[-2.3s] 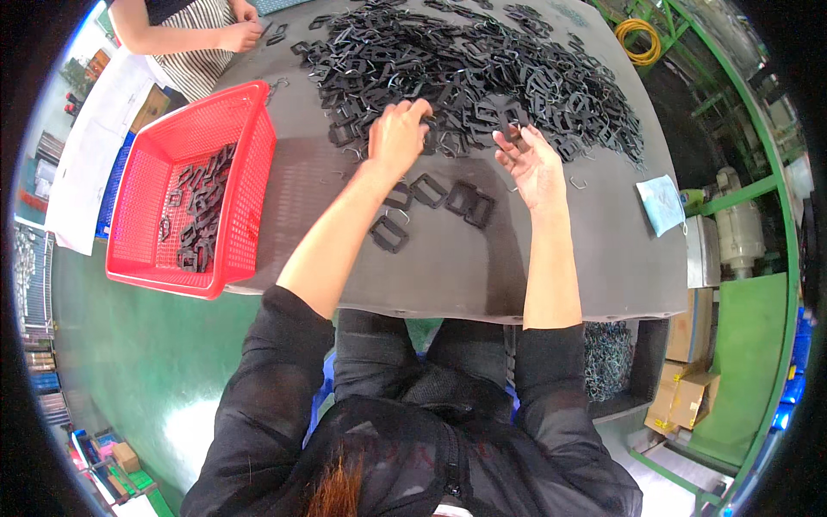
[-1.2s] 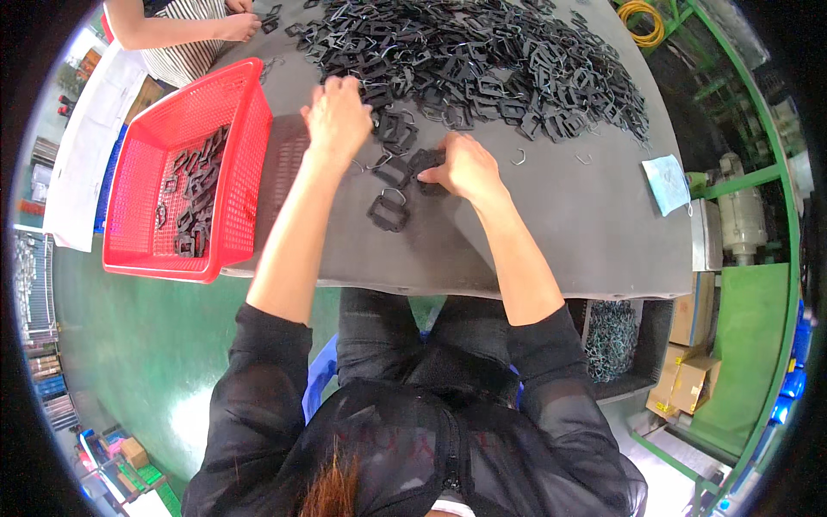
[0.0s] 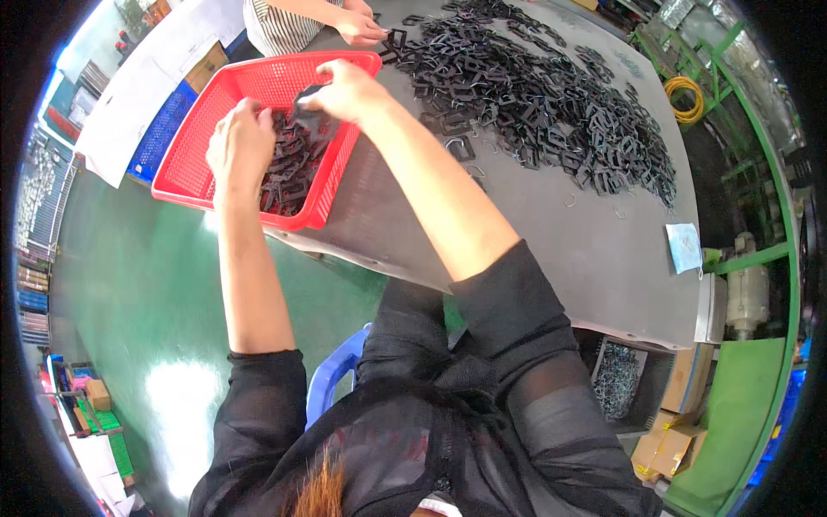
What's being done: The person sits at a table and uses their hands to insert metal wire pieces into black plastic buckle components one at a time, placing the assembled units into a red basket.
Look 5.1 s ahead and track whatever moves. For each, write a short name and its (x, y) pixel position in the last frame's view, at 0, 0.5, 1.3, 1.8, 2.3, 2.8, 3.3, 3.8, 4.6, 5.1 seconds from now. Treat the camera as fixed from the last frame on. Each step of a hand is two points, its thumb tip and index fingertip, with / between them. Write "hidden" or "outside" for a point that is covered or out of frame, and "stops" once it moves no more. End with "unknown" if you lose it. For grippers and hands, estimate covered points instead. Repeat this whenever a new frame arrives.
black plastic buckle: (459, 222) (459, 222) (459, 222) (459, 222) (459, 222) (461, 223) (462, 224) (365, 155) hidden hidden
black plastic buckle: (476, 185) (476, 185) (476, 185) (476, 185) (468, 190) (319, 98) hidden hidden hidden hidden
handful of black buckles: hidden (421, 130) (402, 129) (428, 124) (423, 137) (257, 136) hidden hidden hidden hidden
bunch of metal wire hooks: hidden hidden (438, 162) (438, 162) (438, 162) (438, 162) (438, 162) (438, 162) (439, 182) (466, 195)
left hand: (269, 107)/(259, 104) (423, 135)/(406, 129) (391, 113)/(401, 118) (437, 120)/(429, 115) (434, 132)/(433, 131) (268, 125)/(257, 114) (469, 236)/(457, 204) (357, 167)/(363, 142) (430, 154)/(419, 134) (399, 86)/(418, 83)
right hand: (307, 103)/(324, 72) (459, 149)/(474, 142) (465, 152)/(474, 132) (489, 147)/(500, 137) (472, 197)/(485, 178) (322, 112)/(337, 82) (592, 181)/(616, 175) (472, 171)/(490, 146) (460, 172)/(456, 157) (404, 223)/(404, 190)

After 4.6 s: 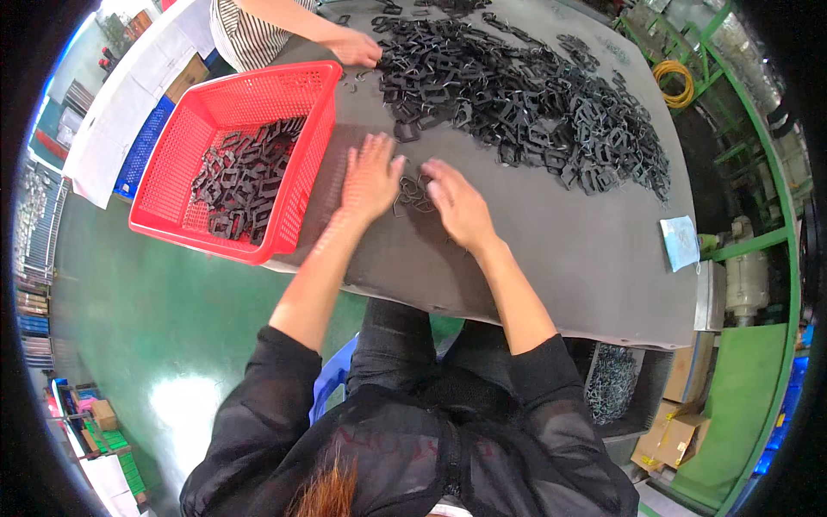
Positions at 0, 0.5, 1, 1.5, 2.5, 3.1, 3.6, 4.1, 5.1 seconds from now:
bunch of metal wire hooks: (413, 191) (442, 205) hidden hidden hidden hidden hidden hidden hidden
clump of black buckles and wire hooks: hidden hidden hidden (488, 104) (479, 118) (453, 192) (460, 197) (460, 197) hidden
left hand: (403, 160)/(391, 139) (354, 95)/(378, 88) (423, 163)/(434, 164) (524, 125)/(506, 92) (488, 112)/(490, 97) (434, 186)/(448, 175) (455, 192)/(469, 165) (461, 138)/(454, 131) (438, 161)/(436, 152)
right hand: (435, 180)/(431, 163) (377, 239)/(376, 204) (620, 316)/(631, 299) (618, 302)/(629, 292) (599, 286)/(609, 274) (600, 284)/(611, 272) (505, 157)/(511, 158) (564, 173)/(567, 174) (521, 188)/(525, 186)

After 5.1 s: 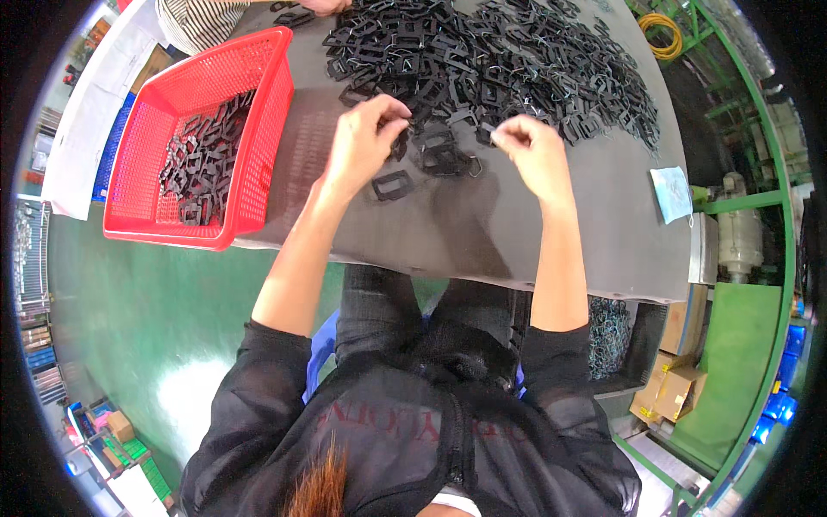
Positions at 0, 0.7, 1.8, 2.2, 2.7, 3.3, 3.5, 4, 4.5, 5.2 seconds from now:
metal wire hook: hidden hidden hidden hidden hidden (371, 220) (370, 223) (411, 215) (457, 207) (457, 207)
left hand: (400, 118)/(398, 109) (344, 79)/(341, 71) (379, 124)/(376, 120) (366, 126)/(372, 112) (417, 100)/(407, 94) (390, 67)/(383, 78) (387, 81)/(383, 92) (421, 87)/(413, 83) (394, 70)/(393, 66) (408, 89)/(405, 76)
right hand: (493, 140)/(498, 137) (424, 164)/(437, 159) (474, 135)/(476, 130) (469, 186)/(477, 178) (518, 135)/(519, 122) (483, 163)/(489, 148) (381, 227)/(384, 214) (471, 191)/(478, 188) (492, 193)/(496, 192) (463, 164)/(467, 161)

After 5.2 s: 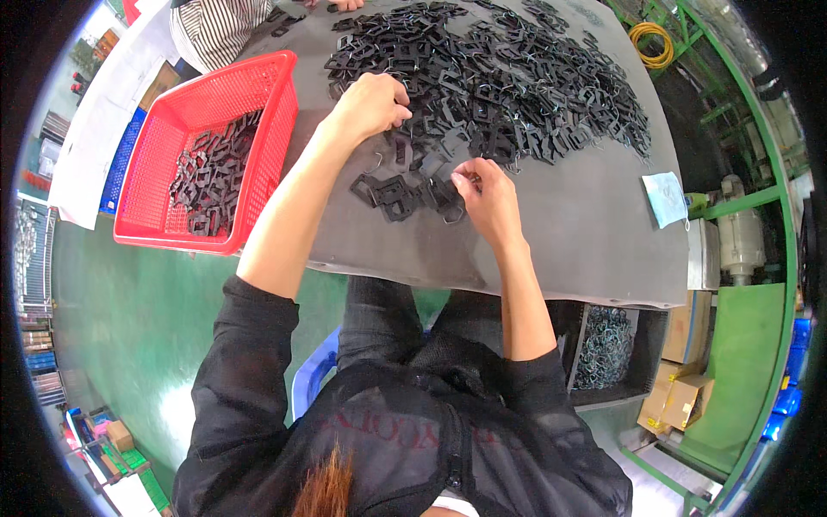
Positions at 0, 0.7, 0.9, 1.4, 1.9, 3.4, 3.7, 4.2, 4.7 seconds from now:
left hand: (404, 108)/(402, 96) (390, 143)/(383, 137) (416, 162)/(408, 155) (401, 144)/(395, 135) (447, 111)/(437, 104) (404, 111)/(389, 109) (440, 124)/(424, 122) (416, 108)/(409, 102) (424, 151)/(422, 142)
right hand: (457, 177)/(461, 175) (461, 94)/(463, 92) (483, 55)/(487, 52) (480, 150)/(482, 135) (534, 139)/(534, 131) (518, 131)/(521, 122) (506, 148)/(507, 145) (471, 150)/(479, 146) (482, 131)/(486, 128)

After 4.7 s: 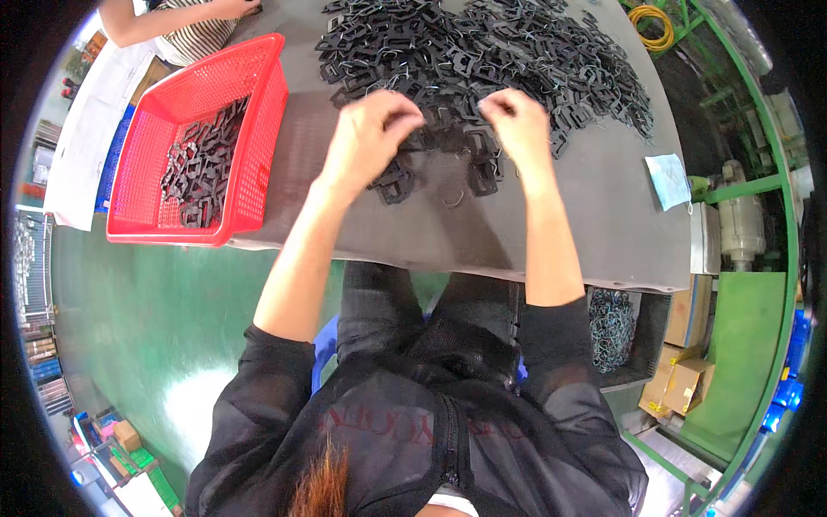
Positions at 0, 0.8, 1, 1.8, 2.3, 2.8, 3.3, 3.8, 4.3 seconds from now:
handful of black buckles: (482, 177) (482, 177) (481, 175) (451, 157) (452, 159) (181, 106) hidden hidden hidden
left hand: (420, 128)/(418, 119) (447, 110)/(435, 96) (460, 87)/(448, 89) (427, 122)/(414, 99) (375, 96)/(375, 85) (158, 137)/(152, 129) (169, 146)/(170, 135) (232, 146)/(237, 132) (245, 54)/(244, 44)
right hand: (480, 107)/(485, 104) (488, 146)/(506, 142) (477, 184)/(504, 171) (453, 171)/(461, 134) (456, 163)/(462, 138) (200, 117)/(205, 87) (417, 88)/(414, 73) (482, 176)/(483, 164) (459, 187)/(473, 171)

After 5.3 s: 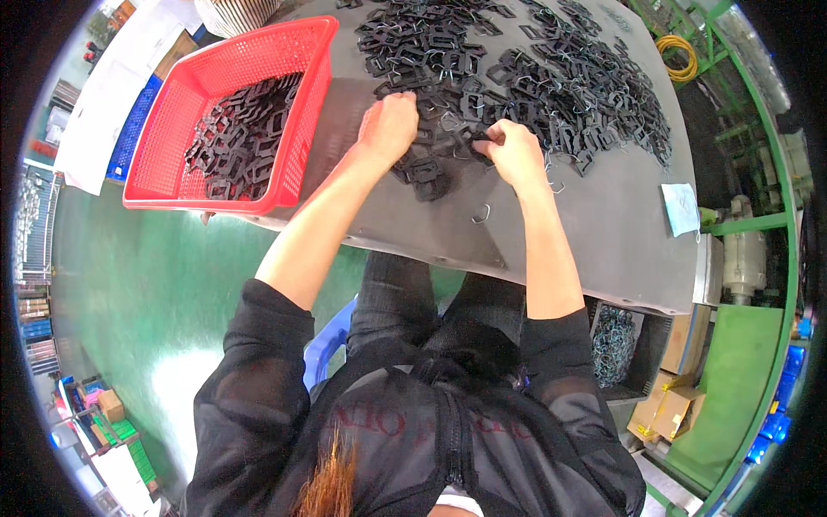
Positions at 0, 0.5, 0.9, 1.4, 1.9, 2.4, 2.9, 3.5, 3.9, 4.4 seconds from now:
black plastic buckle: (479, 142) (267, 87) hidden hidden hidden hidden hidden hidden hidden hidden
handful of black buckles: hidden hidden (392, 159) (365, 163) (404, 156) (230, 119) hidden hidden hidden hidden
handful of black buckles: hidden hidden (421, 140) (436, 131) (457, 123) (380, 53) (426, 55) hidden hidden hidden
small stack of black buckles: hidden hidden hidden (430, 180) (430, 180) (430, 180) (426, 179) (416, 171) (420, 148) (259, 130)
black plastic buckle: (524, 182) (524, 182) (524, 182) hidden hidden hidden hidden (524, 181) (562, 161) (412, 169)
left hand: (412, 110)/(406, 101) (223, 61)/(211, 48) (413, 162)/(397, 137) (371, 132)/(375, 142) (413, 163)/(398, 152) (224, 114)/(211, 115) (417, 177)/(393, 140) (447, 194)/(453, 159) (416, 149)/(424, 126) (253, 142)/(252, 111)
right hand: (475, 146)/(488, 137) (293, 57)/(313, 46) (423, 144)/(439, 134) (437, 145)/(447, 122) (462, 134)/(459, 116) (386, 60)/(380, 40) (425, 51)/(421, 38) (529, 172)/(541, 159) (542, 167)/(558, 152) (409, 177)/(428, 152)

